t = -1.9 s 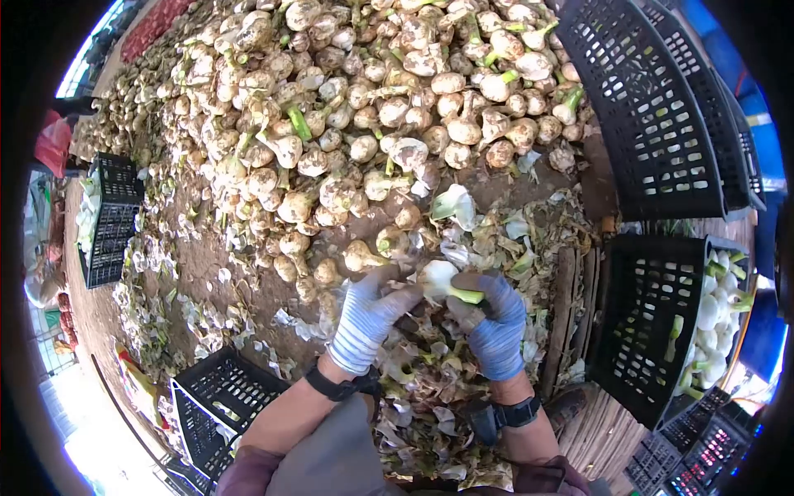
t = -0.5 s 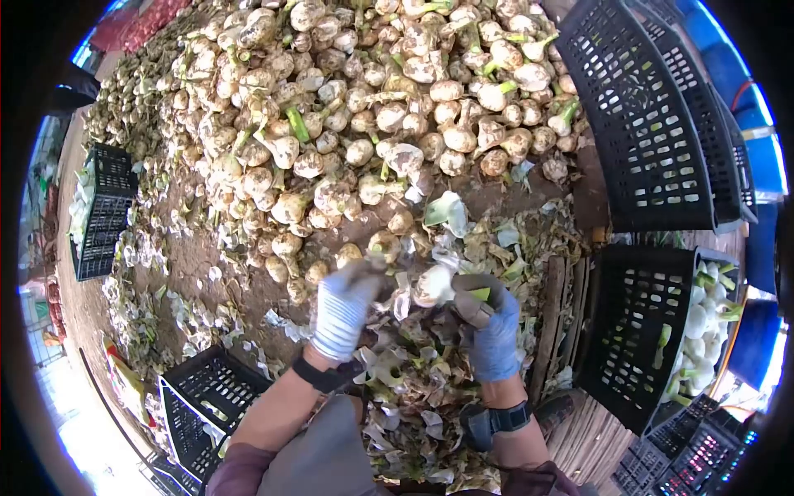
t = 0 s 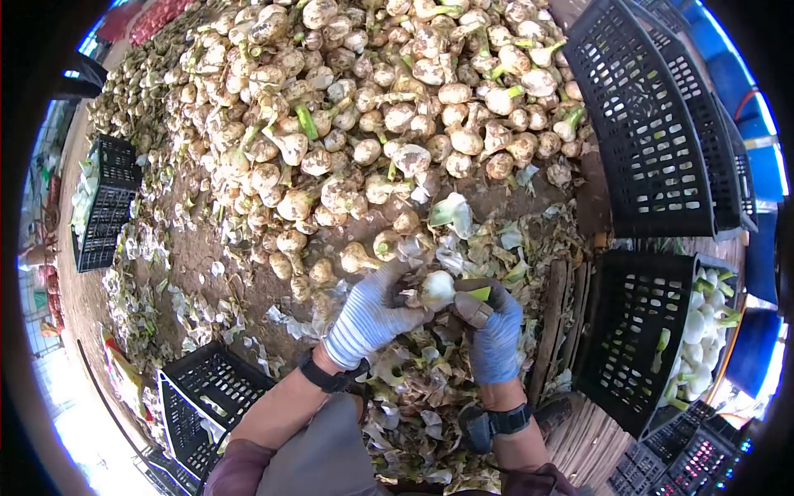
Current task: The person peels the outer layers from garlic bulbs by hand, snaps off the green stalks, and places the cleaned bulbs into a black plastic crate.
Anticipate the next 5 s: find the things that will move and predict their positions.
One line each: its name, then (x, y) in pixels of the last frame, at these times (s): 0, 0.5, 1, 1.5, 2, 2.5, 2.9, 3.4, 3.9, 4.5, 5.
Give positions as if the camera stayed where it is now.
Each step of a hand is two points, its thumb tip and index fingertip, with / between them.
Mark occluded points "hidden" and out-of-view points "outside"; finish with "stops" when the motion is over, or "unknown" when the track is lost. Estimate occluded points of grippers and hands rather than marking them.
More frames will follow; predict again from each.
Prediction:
garlic bulb with green stalk: (435, 290) (428, 302) (425, 296) (422, 297) (414, 303) (414, 301) (422, 307) (441, 277) (419, 327) (405, 293) (414, 311)
left hand: (429, 307)/(422, 269) (427, 318)/(420, 280) (435, 319)/(415, 273) (411, 289)/(418, 271) (409, 299)/(418, 280) (408, 295)/(420, 281) (396, 317)/(421, 274) (418, 327)/(419, 260) (385, 274)/(434, 278) (407, 311)/(402, 263) (418, 328)/(413, 278)
right hand: (457, 299)/(461, 287) (454, 298)/(464, 262) (452, 300)/(451, 271) (446, 306)/(450, 282) (452, 307)/(442, 291) (439, 312)/(441, 286) (467, 303)/(452, 291) (468, 296)/(462, 288) (550, 360)/(513, 327) (436, 304)/(440, 288) (446, 296)/(444, 286)

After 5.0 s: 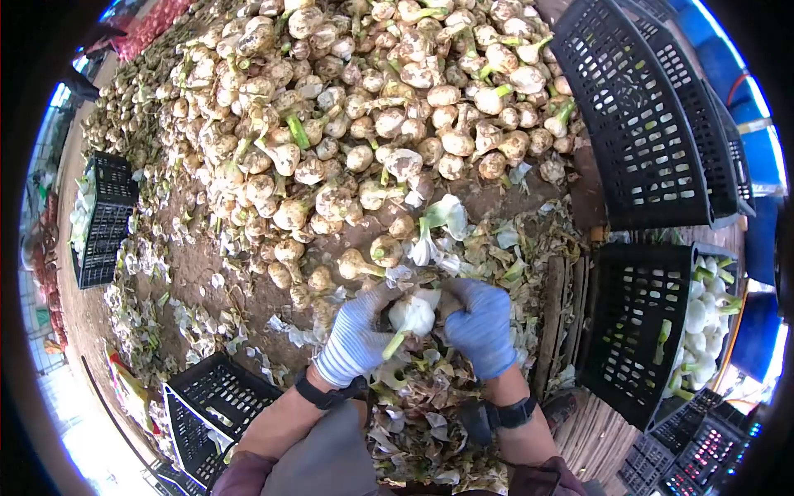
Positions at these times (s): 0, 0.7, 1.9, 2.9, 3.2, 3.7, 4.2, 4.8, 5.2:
garlic bulb with green stalk: (412, 315) (436, 308) (432, 306) (429, 303) (428, 302) (436, 303) (425, 310) (427, 307) (430, 306)
left hand: (416, 332)/(409, 282) (419, 328)/(419, 285) (409, 304)/(418, 301) (402, 303)/(412, 306) (409, 307)/(414, 307) (401, 303)/(411, 308) (402, 303)/(411, 305) (407, 303)/(410, 309) (383, 294)/(392, 305)
right hand: (443, 298)/(441, 289) (474, 276)/(457, 276) (449, 307)/(448, 288) (450, 308)/(448, 290) (448, 310)/(448, 291) (462, 304)/(453, 288) (442, 318)/(442, 299) (441, 320)/(441, 300) (450, 319)/(452, 298)

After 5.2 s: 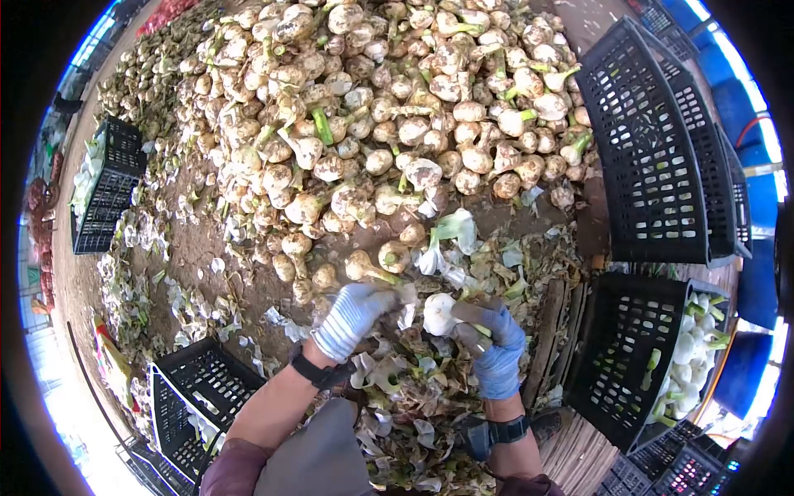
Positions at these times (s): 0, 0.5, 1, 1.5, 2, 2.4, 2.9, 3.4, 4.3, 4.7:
garlic bulb with green stalk: (440, 315) (604, 273) hidden hidden hidden hidden hidden hidden hidden hidden
round garlic bulb with short stalk: (393, 257) (393, 257) (393, 257) (393, 257) (393, 257) (401, 285) hidden hidden (397, 294) (403, 299)
left hand: (393, 299)/(400, 311) (412, 355)/(425, 353) (417, 323)/(419, 301) (354, 332)/(351, 319) (362, 306)/(350, 269) (388, 318)/(376, 271) (389, 328)/(391, 287) (384, 310)/(375, 267) (372, 299)/(378, 276) (353, 295)/(347, 256)
right hand: (458, 329)/(462, 309) (613, 282)/(600, 259) (433, 303)/(420, 275) (369, 317)/(372, 297) (408, 268)/(413, 256) (407, 300)/(409, 286) (415, 295)/(417, 271) (408, 318)/(401, 303) (421, 295)/(418, 276) (448, 281)/(433, 281)

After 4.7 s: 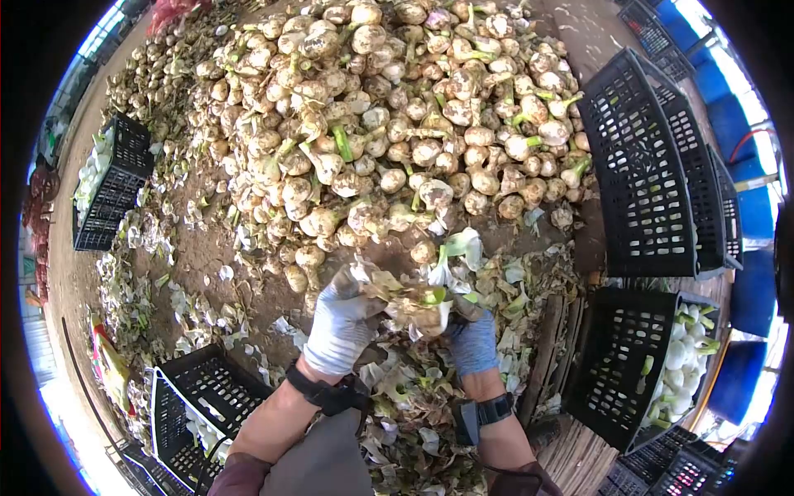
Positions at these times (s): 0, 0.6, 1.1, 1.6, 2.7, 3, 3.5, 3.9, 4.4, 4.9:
round garlic bulb with short stalk: (417, 311) (565, 299) hidden hidden hidden hidden hidden hidden hidden hidden
garlic bulb with long green stalk: (371, 280) (371, 280) (375, 291) (389, 318) (410, 317) (407, 325) (408, 320) (395, 308) (426, 319) (462, 297)
left hand: (379, 305)/(375, 269) (391, 393)/(404, 380) (377, 296)/(375, 270) (387, 337)/(377, 301) (409, 345)/(396, 284) (400, 322)/(392, 285) (403, 332)/(408, 321) (387, 310)/(399, 303) (384, 304)/(382, 277) (400, 361)/(397, 345)
right hand: (462, 294)/(447, 294) (597, 306)/(575, 291) (442, 314)/(436, 314) (428, 318)/(423, 314) (429, 319)/(428, 316) (429, 340)/(430, 328) (426, 322)/(423, 313) (443, 311)/(448, 285) (458, 307)/(454, 299) (497, 297)/(488, 299)

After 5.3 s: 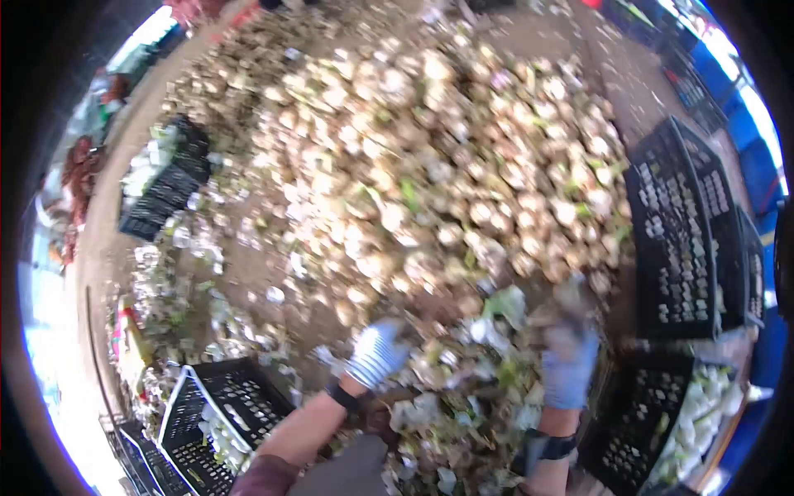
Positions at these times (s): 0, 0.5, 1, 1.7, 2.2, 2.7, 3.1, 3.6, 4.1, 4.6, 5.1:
large pinkish garlic bulb: hidden (421, 305) (448, 351) (448, 344) (421, 367) (244, 486) outside hidden hidden hidden hidden
left hand: (412, 344)/(406, 330) (403, 336)/(397, 299) (443, 369)/(438, 324) (447, 362)/(440, 329) (410, 351)/(430, 341) (222, 435)/(263, 439) (125, 485)/outside unknown
right hand: (558, 331)/(561, 299) (455, 295)/(450, 290) (463, 336)/(472, 315) (478, 346)/(473, 338) (456, 371)/(455, 346) outside outside unknown

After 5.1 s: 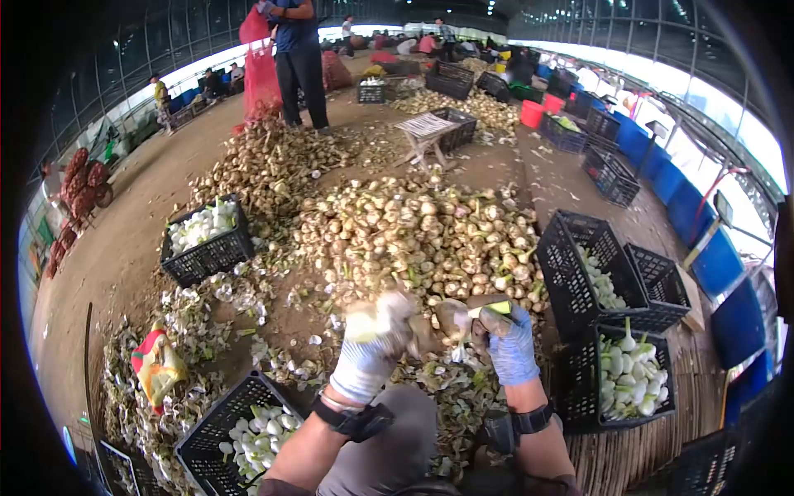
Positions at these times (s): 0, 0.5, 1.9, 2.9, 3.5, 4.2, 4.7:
large pinkish garlic bulb: (453, 319) (445, 324) (479, 299) (459, 322) (451, 315) (442, 324) (441, 334)
left hand: (413, 341)/(412, 317) (441, 315)/(438, 305) (441, 362)/(434, 350) (470, 348)/(455, 295) (455, 337)/(437, 285) (440, 329)/(439, 303) (416, 308)/(454, 329)
right hand: (485, 313)/(476, 306) (452, 334)/(456, 319) (512, 297)/(502, 289) (485, 317)/(480, 291) (478, 327)/(477, 302) (470, 330)/(465, 304) (470, 325)/(473, 294)

